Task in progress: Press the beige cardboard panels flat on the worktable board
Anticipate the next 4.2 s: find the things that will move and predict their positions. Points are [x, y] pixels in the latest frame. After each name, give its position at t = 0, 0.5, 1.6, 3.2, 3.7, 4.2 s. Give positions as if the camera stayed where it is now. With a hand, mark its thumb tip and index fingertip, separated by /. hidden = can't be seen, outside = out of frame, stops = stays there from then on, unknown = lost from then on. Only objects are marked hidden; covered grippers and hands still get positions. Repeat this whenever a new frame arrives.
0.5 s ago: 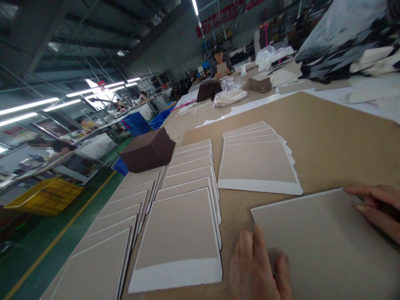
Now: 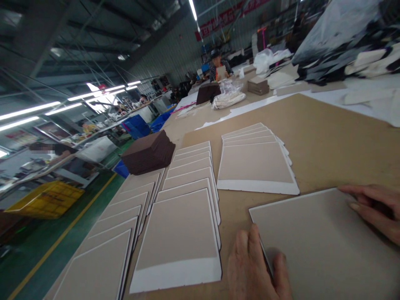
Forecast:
beige cardboard panel: [324, 250] [315, 249] [319, 236] hidden [268, 166] [253, 160]
white backing sheet: hidden hidden outside hidden [276, 200] [251, 196]
left hand: [267, 257]/[253, 228] [271, 255]/[263, 224] [285, 252]/[276, 226] [348, 255]/[339, 224] outside/[381, 263] outside/[377, 250]

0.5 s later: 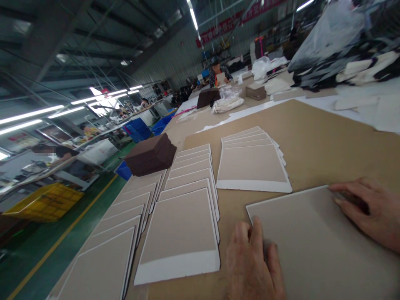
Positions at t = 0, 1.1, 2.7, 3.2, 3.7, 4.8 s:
beige cardboard panel: [309, 246] [313, 234] hidden [265, 167] [252, 161] [252, 161]
white backing sheet: hidden outside hidden [271, 198] [249, 195] [249, 195]
left hand: [265, 247]/[259, 219] [278, 244]/[271, 222] [332, 244]/[326, 218] outside/[362, 251] [380, 274]/[358, 240] unknown
right hand: [336, 198]/[331, 191] [395, 244]/[370, 211] unknown

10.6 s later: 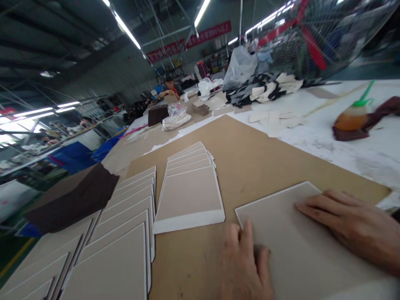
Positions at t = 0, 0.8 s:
beige cardboard panel: [300, 243] [312, 242]
left hand: [258, 250]/[250, 222] outside/[265, 233]
right hand: [314, 224]/[290, 219] [307, 186]/[308, 191]

